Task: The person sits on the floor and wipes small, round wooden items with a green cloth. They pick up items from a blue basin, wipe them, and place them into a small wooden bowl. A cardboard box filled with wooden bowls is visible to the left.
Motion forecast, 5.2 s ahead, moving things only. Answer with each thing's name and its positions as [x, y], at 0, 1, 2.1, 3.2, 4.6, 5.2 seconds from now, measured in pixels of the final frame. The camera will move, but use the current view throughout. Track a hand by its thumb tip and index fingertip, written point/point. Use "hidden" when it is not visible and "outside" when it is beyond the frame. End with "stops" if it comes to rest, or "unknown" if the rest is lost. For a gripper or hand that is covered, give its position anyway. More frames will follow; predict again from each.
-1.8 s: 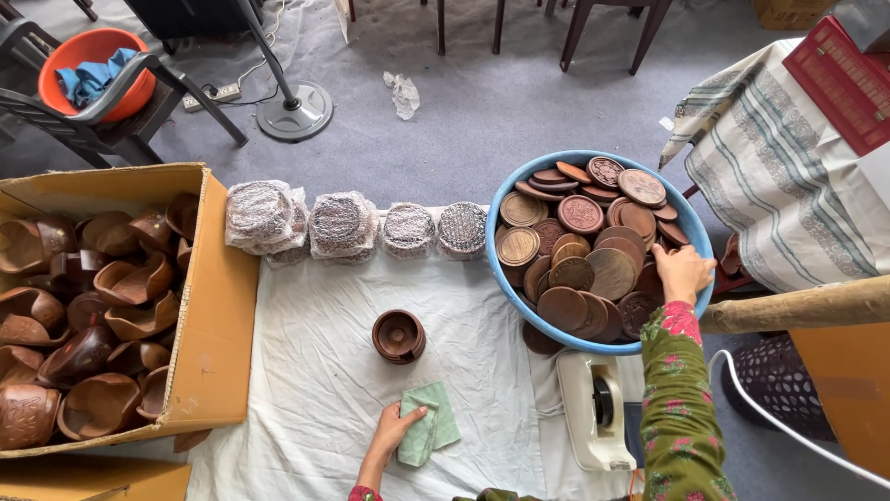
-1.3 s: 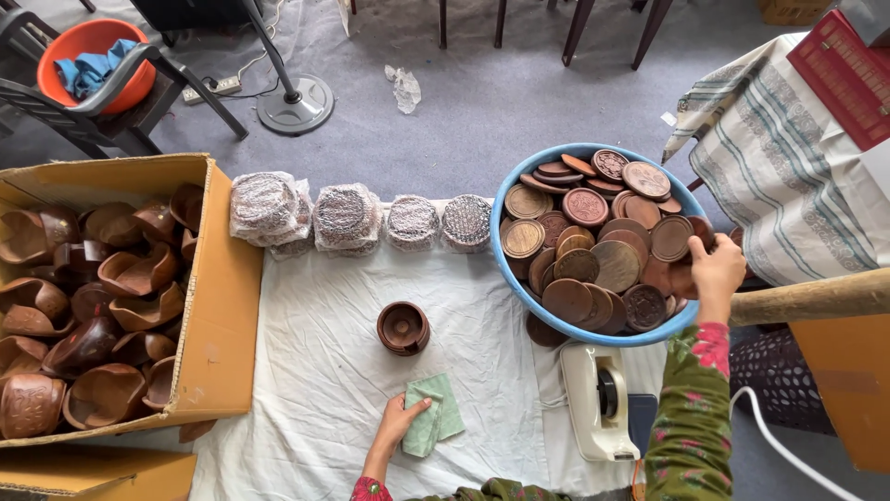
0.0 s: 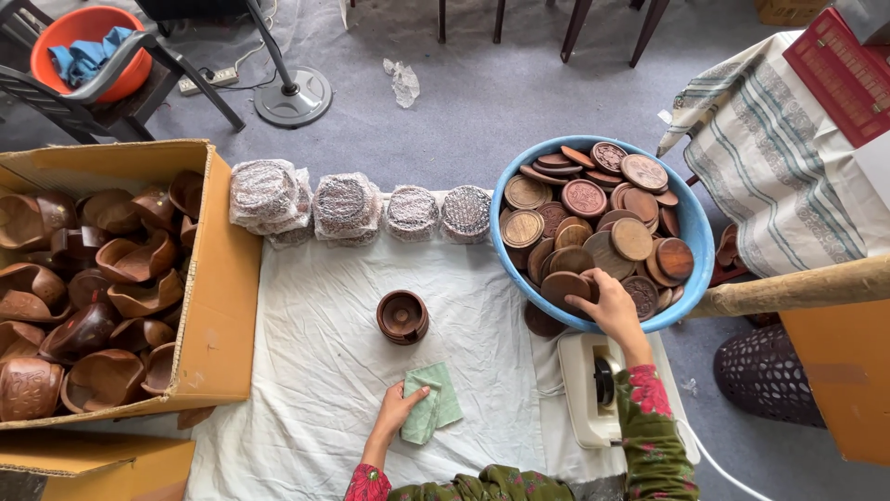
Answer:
plain brown wooden coaster: hidden [676, 268] [676, 268] [688, 213] [670, 206] [670, 206]
right hand: [568, 299]/[584, 278] [572, 270]/[584, 222] [595, 302]/[573, 257] [651, 229]/[712, 215] [555, 269]/[570, 237] [631, 303]/[646, 284]

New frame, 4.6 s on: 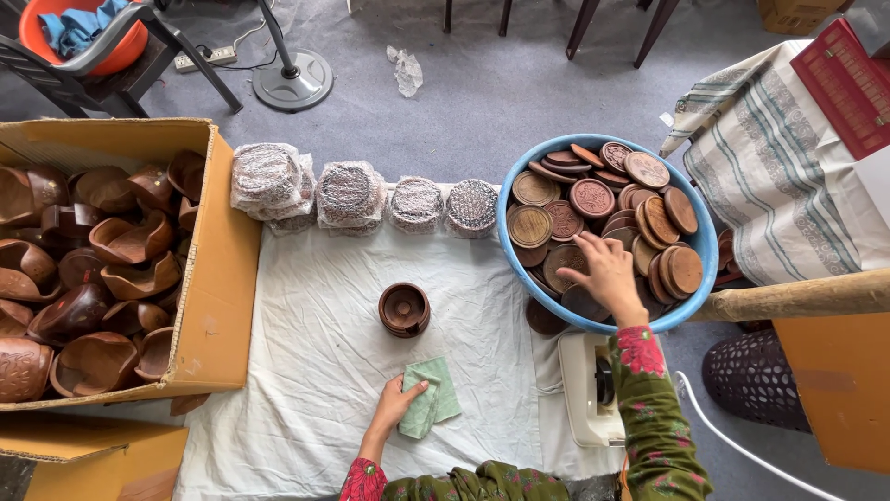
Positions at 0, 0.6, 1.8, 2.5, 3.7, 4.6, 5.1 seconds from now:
right hand: [561, 269]/[577, 237] [633, 306]/[650, 288] [566, 295]/[580, 285] [555, 284]/[569, 274] [620, 241]/[644, 207] [518, 260]/[524, 220] [520, 249]/[510, 230]

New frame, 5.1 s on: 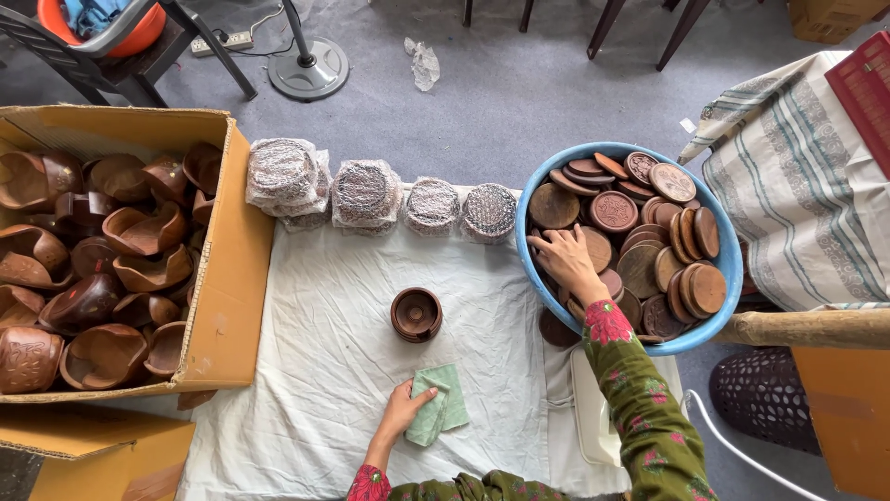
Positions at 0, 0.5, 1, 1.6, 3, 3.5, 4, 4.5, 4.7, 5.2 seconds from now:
green cloth: [438, 402] [437, 403] [437, 402] [435, 410] [490, 326] [481, 334] [467, 349] [465, 351] [447, 344] [456, 357]
dark carved wooden coaster: hidden hidden [548, 233] [488, 327] hidden hidden [470, 347] [446, 365] [440, 355] [435, 356]
right hand: [539, 256]/[530, 237] [533, 270]/[532, 237] [552, 234]/[567, 204] [472, 362]/[478, 326] [467, 336]/[484, 310] [466, 347]/[480, 314] [477, 333]/[474, 311] [462, 331]/[452, 327] [445, 349]/[454, 317] [463, 346]/[449, 328]

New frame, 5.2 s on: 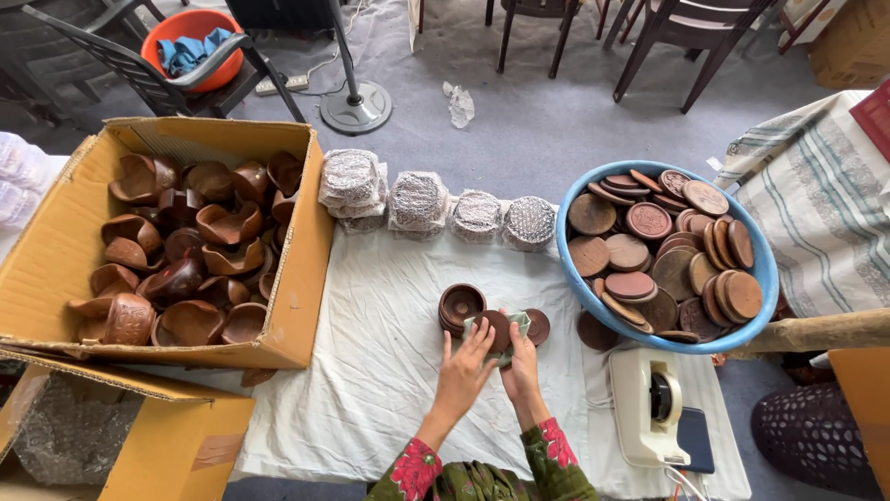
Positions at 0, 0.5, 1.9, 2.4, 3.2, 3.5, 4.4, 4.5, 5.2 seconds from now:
green cloth: [509, 334] [488, 350] [508, 337] [485, 338] [499, 352] [494, 349] [532, 339] [544, 340] [585, 355]
dark carved wooden coaster: [491, 331] [483, 338] [485, 338] [481, 345] [482, 355] [480, 355] [469, 305] stops
left hand: [501, 364]/[490, 327] [496, 367]/[473, 312] [496, 362]/[463, 317] [492, 378]/[491, 346] [484, 380]/[475, 328] [485, 381]/[479, 330] [485, 342]/[472, 309] [486, 339]/[471, 310] [532, 347]/[541, 311]
right hand: [517, 323]/[502, 309] [495, 332]/[485, 327] [514, 325]/[502, 311] [496, 334]/[489, 314] [503, 335]/[489, 328] [493, 333]/[475, 326] [546, 326]/[536, 318] [559, 327]/[549, 318] [610, 342]/[593, 331]

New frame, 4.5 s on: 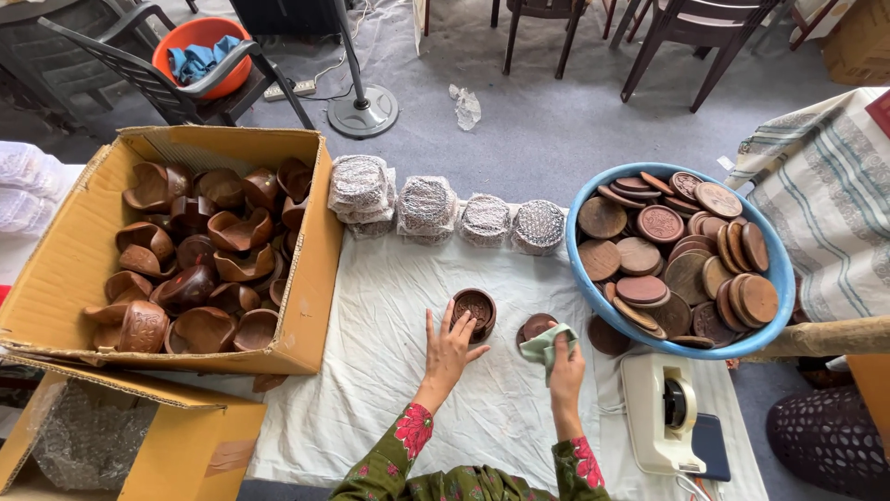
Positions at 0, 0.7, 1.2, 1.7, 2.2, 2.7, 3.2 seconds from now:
green cloth: [547, 347] [588, 360] [574, 360] [608, 369] [613, 372] [590, 362] [554, 356]
reddish-brown wooden coaster: [540, 328] [540, 324] [504, 357] [581, 326] stops
small dark wooden coaster: [527, 341] [527, 341] [527, 341] [531, 336] [549, 336] [547, 343] [535, 359]
left hand: [488, 346]/[472, 316] [535, 353]/[543, 315] [506, 365]/[501, 355] [533, 358]/[542, 315] [577, 322]/[556, 286] [556, 365]/[540, 313] [537, 384]/[536, 334]
right hand: [562, 333]/[552, 324] [614, 347]/[596, 336] [595, 345]/[578, 338] [636, 362]/[620, 352] [642, 366]/[626, 355] [615, 355]/[600, 340] [558, 341]/[541, 341]

